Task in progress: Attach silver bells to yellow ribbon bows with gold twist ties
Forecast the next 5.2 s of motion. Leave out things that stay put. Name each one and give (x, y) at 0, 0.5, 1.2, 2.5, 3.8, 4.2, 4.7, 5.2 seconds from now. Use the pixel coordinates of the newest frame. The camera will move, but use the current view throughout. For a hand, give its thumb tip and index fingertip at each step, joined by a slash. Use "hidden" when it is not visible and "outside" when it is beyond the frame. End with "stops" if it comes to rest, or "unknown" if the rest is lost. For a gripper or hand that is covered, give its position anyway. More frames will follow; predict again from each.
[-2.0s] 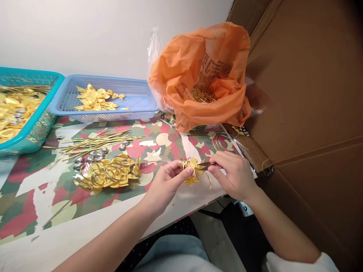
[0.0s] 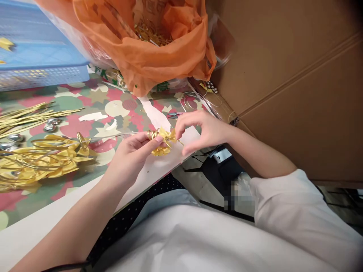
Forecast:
small bunch of yellow bows with gold ties: (161, 141) (155, 142) (150, 132) (149, 138) (116, 121) (122, 122) (119, 120) (111, 120)
single yellow bow with gold tie: hidden hidden hidden hidden hidden (129, 126) (133, 125) (138, 98)
left hand: (165, 138)/(165, 142) (152, 129)/(155, 137) (153, 130)/(157, 138) (151, 132)/(155, 138) (108, 117)/(131, 119) (137, 129)/(137, 125) (140, 129)/(141, 121) (130, 125)/(132, 116)
right hand: (177, 149)/(178, 140) (176, 122)/(181, 126) (161, 144)/(151, 146) (166, 41)/(160, 42) (106, 101)/(118, 102) (124, 106)/(133, 107) (133, 108)/(140, 110) (138, 90)/(144, 91)

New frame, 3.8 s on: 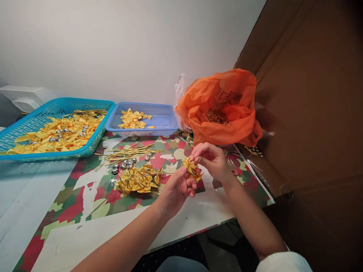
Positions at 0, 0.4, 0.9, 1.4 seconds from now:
small bunch of yellow bows with gold ties: (191, 168) (191, 168) (188, 166) (184, 164)
single yellow bow with gold tie: hidden (195, 173) (196, 172) (204, 156)
left hand: (189, 166)/(196, 167) (199, 176)/(197, 172) (200, 177)/(200, 169) (195, 171)/(194, 164)
right hand: (195, 159)/(196, 158) (200, 163)/(201, 162) (203, 164)/(204, 164) (207, 152)/(208, 151)

